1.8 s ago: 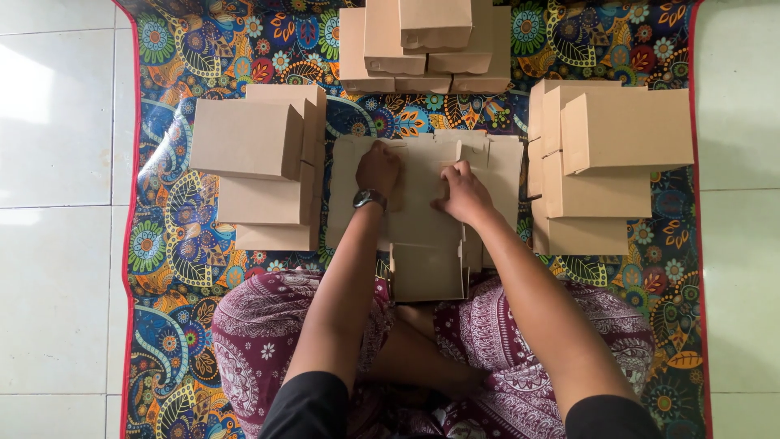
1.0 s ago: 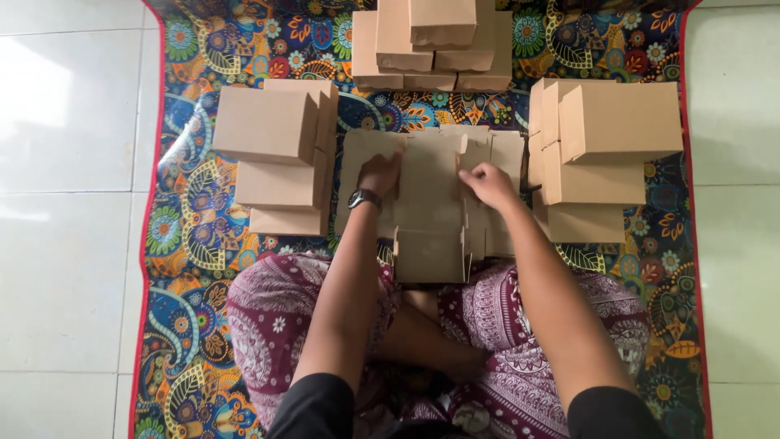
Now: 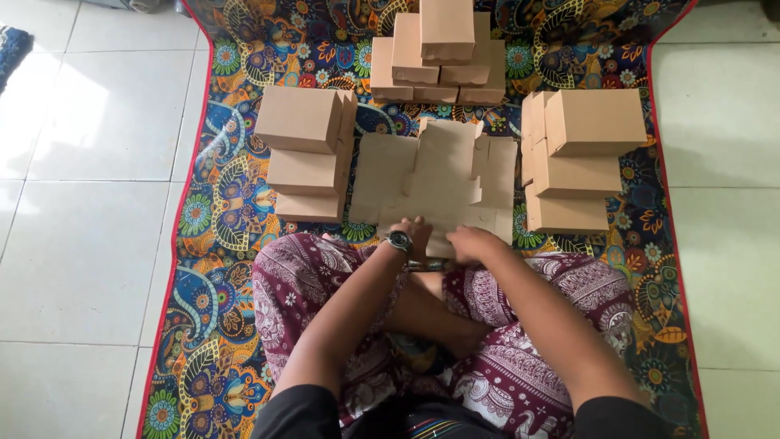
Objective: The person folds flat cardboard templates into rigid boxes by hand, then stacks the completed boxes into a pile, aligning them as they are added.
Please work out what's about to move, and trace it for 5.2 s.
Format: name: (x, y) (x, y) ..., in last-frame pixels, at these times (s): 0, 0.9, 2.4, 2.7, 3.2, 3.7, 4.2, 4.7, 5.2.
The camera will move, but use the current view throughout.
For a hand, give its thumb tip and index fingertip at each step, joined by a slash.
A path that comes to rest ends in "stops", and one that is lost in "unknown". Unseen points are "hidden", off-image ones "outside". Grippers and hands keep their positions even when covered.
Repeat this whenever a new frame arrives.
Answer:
brown cardboard box template: (444, 183) (443, 174) (444, 179) (442, 181) (445, 175) (443, 187) (436, 205) (427, 212) (423, 218)
left hand: (425, 254)/(426, 233) (417, 244)/(435, 206) (413, 188)/(426, 175) (414, 192)/(425, 178) (429, 182)/(426, 179) (440, 164)/(437, 157) (437, 223)/(435, 180) (429, 189)/(418, 164) (443, 193)/(429, 161)
right hand: (465, 253)/(456, 247) (457, 222)/(443, 209) (473, 198)/(464, 175) (471, 198)/(463, 175) (464, 207)/(454, 202) (453, 242)/(448, 225) (476, 170)/(502, 160) (468, 176)/(462, 170) (469, 181)/(468, 173)

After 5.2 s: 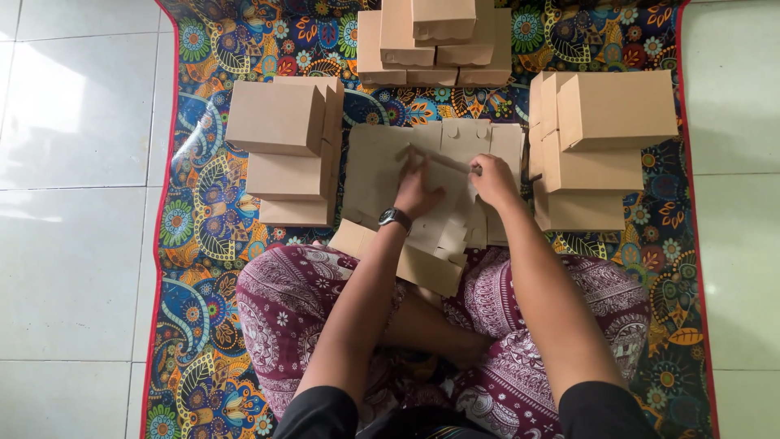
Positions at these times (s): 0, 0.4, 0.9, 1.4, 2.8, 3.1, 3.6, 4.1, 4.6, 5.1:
brown cardboard box template: (422, 217) (421, 220) (421, 223) (419, 224) (410, 198) (406, 195) (428, 162) stops
left hand: (443, 190)/(426, 155) (431, 201)/(415, 155) (432, 190)/(410, 156) (431, 200)/(410, 166) (441, 229)/(428, 218) (426, 223)/(418, 221) (416, 211)/(417, 214) (383, 189)/(371, 192) (387, 217)/(378, 214) (381, 201)/(373, 202)
right hand: (471, 175)/(471, 166) (473, 179)/(466, 173) (471, 186)/(454, 175) (458, 193)/(448, 189) (440, 202)/(435, 176) (436, 206)/(429, 177) (461, 175)/(467, 160) (470, 223)/(459, 225) (417, 246)/(424, 236) (411, 222)/(408, 222)

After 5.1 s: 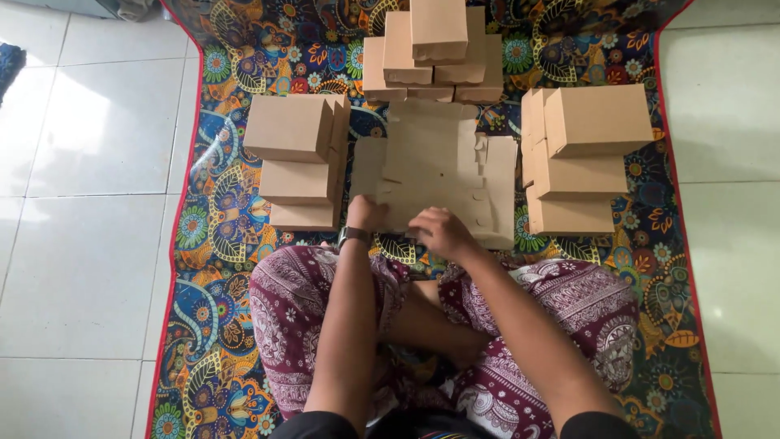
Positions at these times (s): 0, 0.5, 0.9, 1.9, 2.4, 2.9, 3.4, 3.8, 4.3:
brown cardboard box template: (431, 174) (447, 169) (449, 167) (454, 173) (451, 177) (441, 166) (443, 168) (430, 159) (436, 165)
left hand: (387, 209)/(379, 211) (410, 207)/(403, 196) (417, 213)/(409, 199) (429, 217)/(419, 208) (403, 207)/(400, 195) (478, 244)/(473, 238) (473, 222)/(470, 223) (456, 204)/(454, 207) (449, 204)/(453, 203)
right hand: (415, 225)/(412, 226) (421, 209)/(422, 206) (424, 211)/(422, 205) (431, 222)/(428, 221) (523, 267)/(501, 279) (668, 342)/(523, 307) (476, 206)/(488, 212) (490, 201)/(488, 205) (467, 209)/(470, 209)

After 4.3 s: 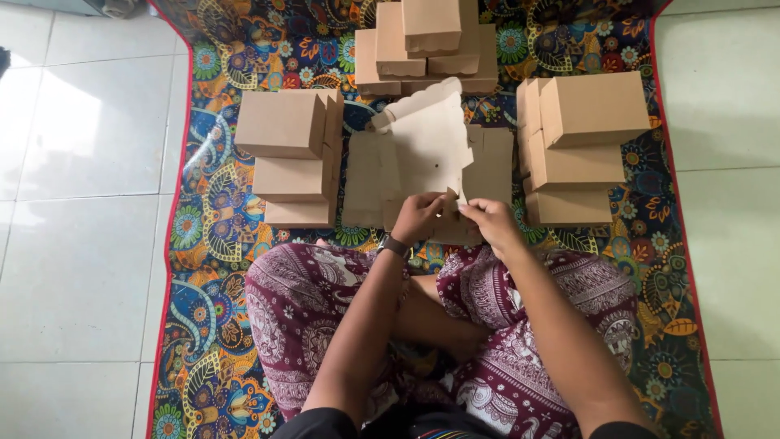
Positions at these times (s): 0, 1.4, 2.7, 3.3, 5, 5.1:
brown cardboard box template: (429, 161) (450, 170) (449, 176) (457, 184) (438, 170) (440, 170)
left hand: (442, 201)/(447, 199) (406, 178)/(387, 165) (413, 182)/(414, 179) (424, 182)/(419, 184) (413, 172)/(415, 185) (411, 170)/(413, 183)
right hand: (461, 205)/(464, 205) (476, 209)/(490, 185) (430, 187)/(427, 181) (431, 186)/(439, 177) (432, 339)/(437, 324) (426, 321)/(430, 305)

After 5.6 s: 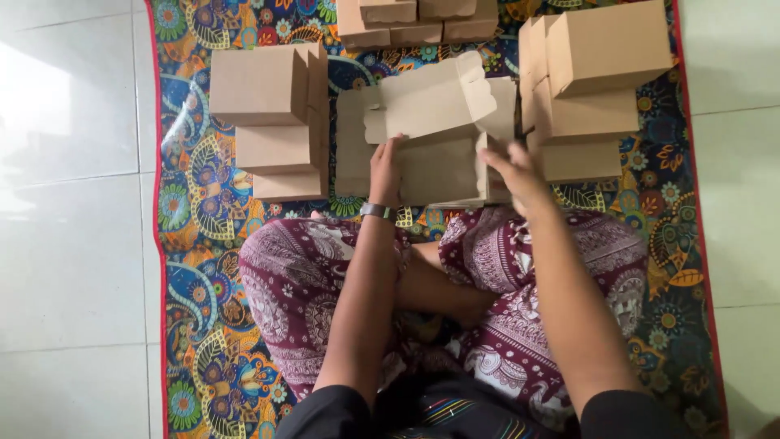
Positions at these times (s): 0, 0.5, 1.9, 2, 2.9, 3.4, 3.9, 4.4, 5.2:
brown cardboard box template: (434, 132) (431, 132) (411, 141) (413, 139) (435, 157) (456, 157) (460, 144) (468, 142) (470, 139)
left hand: (397, 134)/(399, 146) (428, 144)/(410, 151) (441, 160)/(443, 150) (442, 162)/(445, 151) (377, 135)/(354, 126) (436, 151)/(439, 143) (446, 157)/(445, 153) (440, 153)/(442, 149) (439, 152)/(436, 142)
right hand: (469, 144)/(503, 140) (444, 155)/(471, 142) (451, 161)/(455, 167) (445, 163)/(452, 167) (466, 170)/(475, 154) (481, 134)/(467, 151) (460, 141)/(461, 153) (454, 145)/(454, 156) (447, 150)/(443, 150)

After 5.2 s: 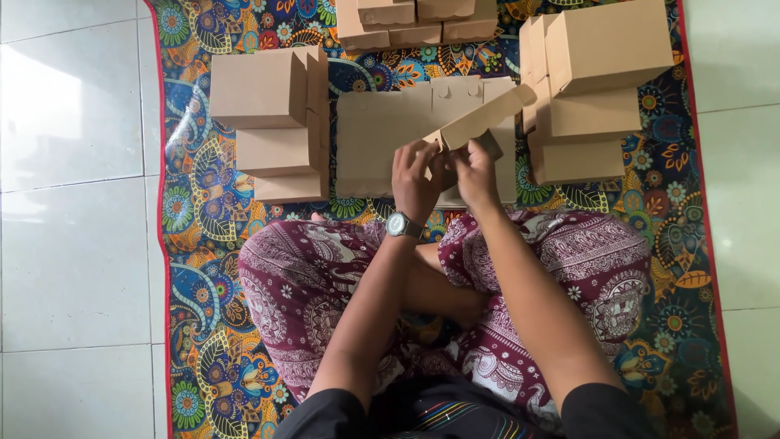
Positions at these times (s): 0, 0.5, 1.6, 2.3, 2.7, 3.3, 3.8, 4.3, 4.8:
brown cardboard box template: (469, 140) (472, 143) (474, 151) (455, 149) (458, 149) (415, 151) (406, 151) (415, 138) (412, 138)
left hand: (438, 153)/(435, 143) (441, 162)/(435, 131) (451, 160)/(436, 131) (428, 149)/(412, 125) (419, 146)/(409, 121) (452, 155)/(436, 162) (423, 149)/(420, 150) (427, 147)/(424, 141) (430, 148)/(425, 140)
right hand: (447, 152)/(442, 151) (444, 150)/(442, 147) (439, 153)/(438, 153) (506, 129)/(551, 109) (504, 117)/(511, 83) (462, 142)/(457, 141) (444, 142)/(442, 141) (436, 148)/(440, 148) (433, 147)/(433, 144)

